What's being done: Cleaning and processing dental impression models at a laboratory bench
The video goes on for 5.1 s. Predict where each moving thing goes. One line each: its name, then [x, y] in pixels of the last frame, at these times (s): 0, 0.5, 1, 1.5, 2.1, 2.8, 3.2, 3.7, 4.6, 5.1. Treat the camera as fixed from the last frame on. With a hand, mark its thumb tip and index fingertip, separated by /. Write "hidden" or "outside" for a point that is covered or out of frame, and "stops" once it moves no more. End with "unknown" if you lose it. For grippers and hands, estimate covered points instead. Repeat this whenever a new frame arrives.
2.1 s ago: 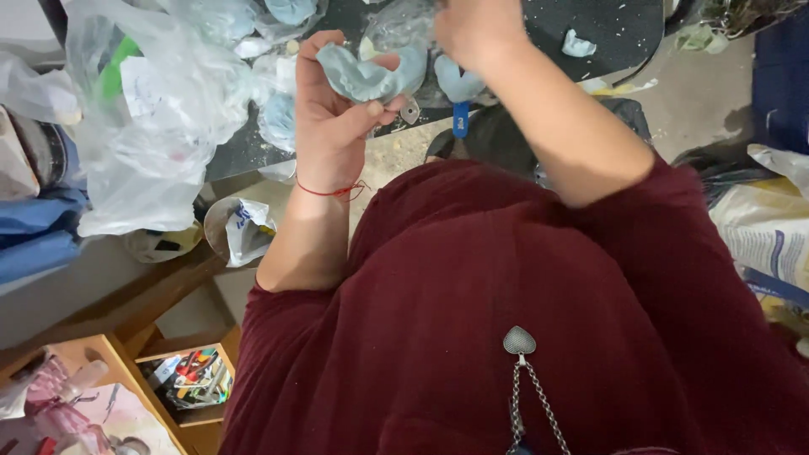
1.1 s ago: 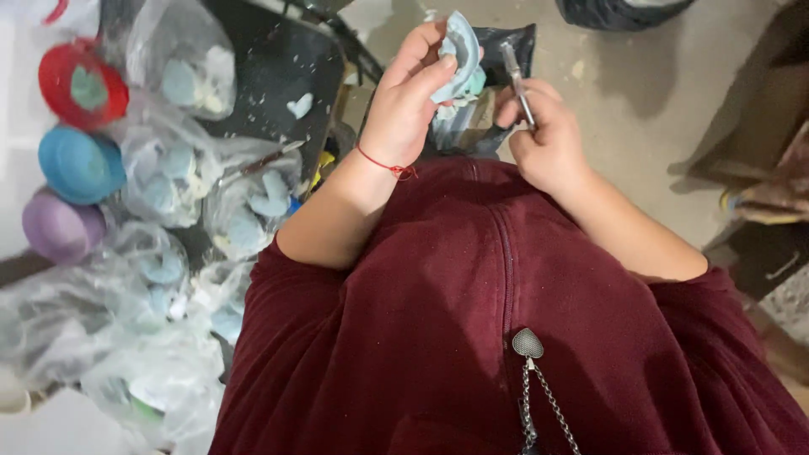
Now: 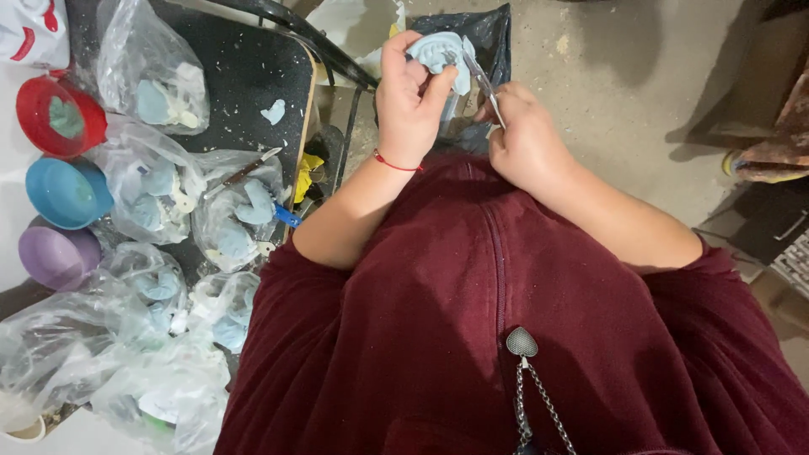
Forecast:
light blue horseshoe-shaped dental cast: [442, 56] [442, 65] [443, 80] [440, 107] [444, 106] [448, 92] [440, 61] [429, 62] [420, 72] [421, 72]
metal cutting pliers: [485, 87] [479, 82] [476, 89] [473, 101] [472, 100] [501, 49] [503, 40] [519, 41] [472, 78] [467, 81]
left hand: [451, 70]/[423, 42] [449, 80]/[431, 54] [446, 102]/[443, 76] [439, 121]/[445, 111] [442, 118]/[451, 106] [437, 75]/[439, 68] [469, 97]/[435, 11] [455, 99]/[441, 23] [451, 120]/[432, 23] [449, 108]/[424, 32]
right hand: [509, 135]/[481, 119] [505, 127]/[476, 111] [502, 130]/[468, 111] [499, 134]/[466, 120] [501, 143]/[465, 120] [472, 72]/[469, 75] [478, 71]/[474, 78] [488, 90]/[480, 74] [523, 106]/[491, 71] [502, 107]/[492, 82]

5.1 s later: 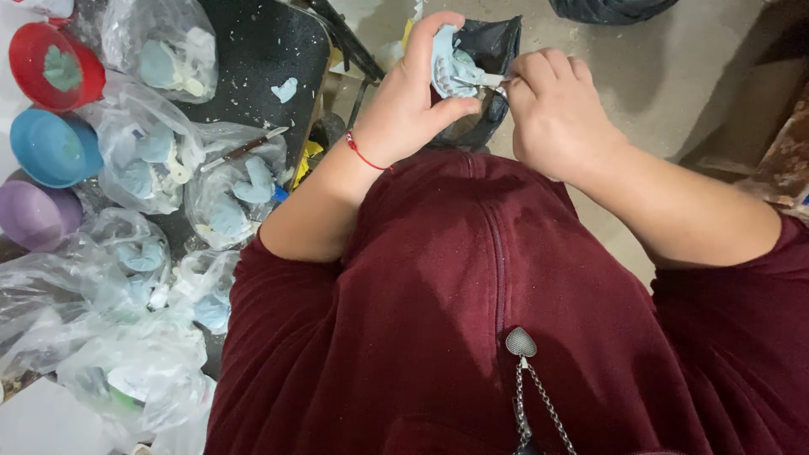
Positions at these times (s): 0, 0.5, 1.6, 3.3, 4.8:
light blue horseshoe-shaped dental cast: [450, 64] [446, 65] [460, 53] hidden [246, 89]
metal cutting pliers: [490, 81] [496, 62] [507, 70] [317, 65] [508, 91]
small light blue cast fragment: [284, 90] [284, 90] [284, 90] [284, 90] [485, 74]
left hand: [473, 105]/[460, 24] [470, 105]/[453, 22] [486, 95]/[473, 13] unknown
right hand: [522, 111]/[515, 85] [547, 86]/[523, 67] [547, 91]/[536, 77] [312, 91]/[303, 60] [528, 141]/[512, 105]

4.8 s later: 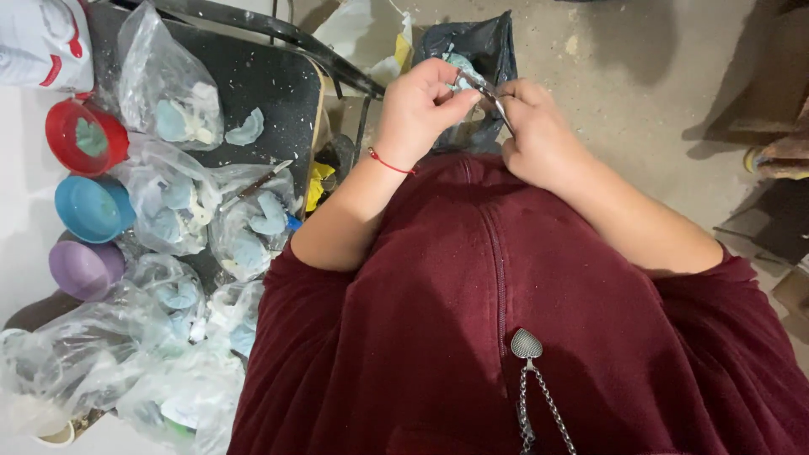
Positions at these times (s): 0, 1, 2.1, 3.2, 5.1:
metal cutting pliers: [489, 96] [491, 81] [508, 70] [464, 80] [297, 135]
small light blue cast fragment: [463, 83] [428, 80] [460, 111] [411, 126] [227, 95]
left hand: [473, 95]/[456, 91] [440, 83]/[434, 76] [474, 118]/[470, 100] [435, 131]/[426, 112] unknown
right hand: [516, 141]/[495, 109] [485, 139]/[466, 110] [473, 100]/[479, 109] [447, 124]/[443, 121] [321, 149]/[309, 129]

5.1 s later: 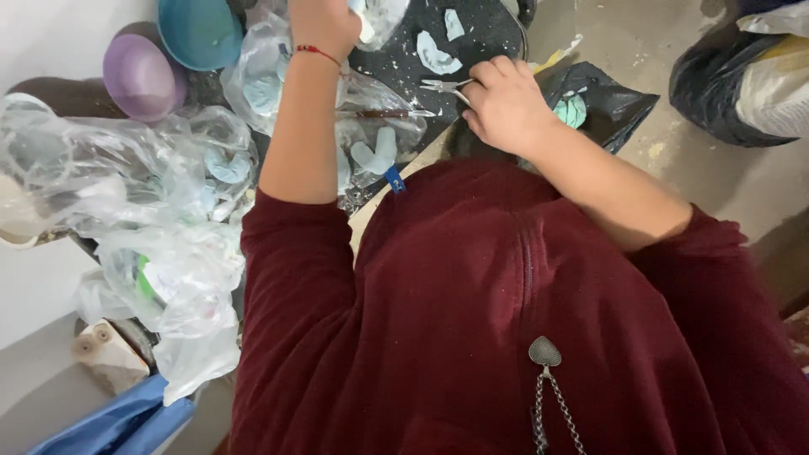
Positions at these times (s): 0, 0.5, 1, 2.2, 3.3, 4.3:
metal cutting pliers: [453, 87] [432, 46] [431, 44] [428, 35] stops
clear plastic bag: [382, 21] [368, 20] [355, 18] [605, 103] [675, 161] [347, 32]
white impression tray: hidden hidden [330, 16] [362, 70] stops
right hand: [468, 116]/[471, 91] [454, 67]/[456, 39] [441, 60]/[441, 36] [622, 107]/[652, 82] [644, 201]/[635, 185] [432, 4]/outside

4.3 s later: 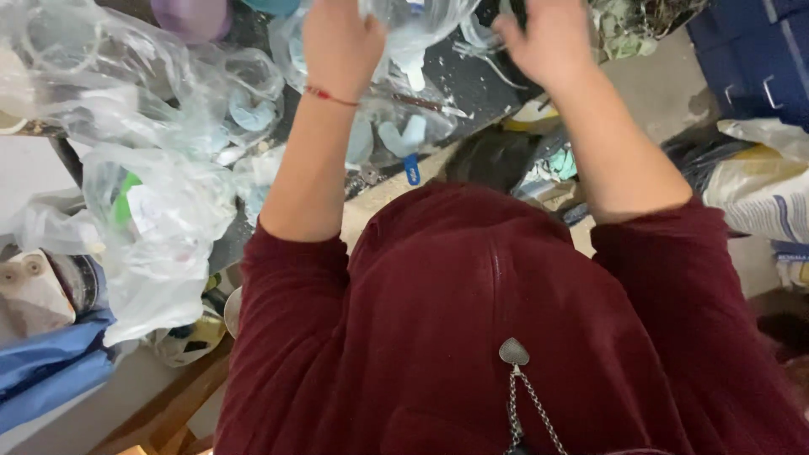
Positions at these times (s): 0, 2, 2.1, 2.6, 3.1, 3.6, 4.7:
clear plastic bag: [420, 18] hidden hidden hidden [524, 4] stops
white impression tray: [410, 63] hidden [413, 71] [550, 128] [681, 212] [695, 233] [669, 216]
light blue rounded dental cast: [403, 40] hidden [412, 49] [536, 108] [664, 199] [679, 222] [655, 205]
right hand: [498, 19]/outside [484, 78]/[470, 79] [490, 92]/[478, 90] [549, 164]/[582, 100] [740, 217]/[691, 182] [733, 240]/[705, 205] [729, 190]/[680, 194]

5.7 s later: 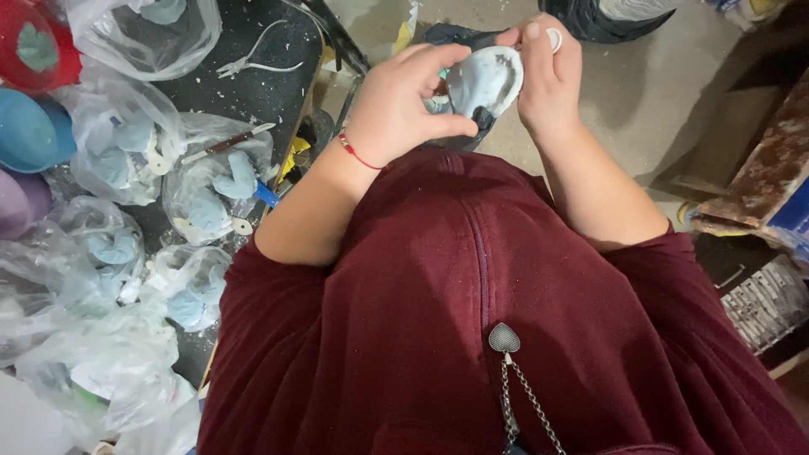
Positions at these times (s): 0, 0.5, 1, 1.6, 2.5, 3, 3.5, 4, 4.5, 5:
white impression tray: [497, 80] [526, 87] [509, 59] [433, 65] [243, 103] stops
light blue rounded dental cast: [460, 86] [428, 49] [369, 69] [275, 97] [148, 133] [335, 83] [447, 59] [460, 60] stops
left hand: [468, 127]/[466, 52] [413, 74]/[433, 29] [392, 118]/[374, 37] [307, 130]/[272, 56] [158, 146]/[155, 122] [330, 99]/[325, 58] [440, 71]/[446, 37] [461, 71]/[445, 57] [447, 60]/[457, 44] [452, 56]/[452, 41]
right hand: [535, 20]/[502, 43] [587, 23]/[530, 46] [554, 10]/[518, 25] [474, 17]/[438, 30] [262, 89]/[251, 82] [348, 88]/[366, 118] [481, 94]/[481, 72] [464, 73]/[473, 113] [477, 77]/[470, 104] [491, 73]/[481, 89]

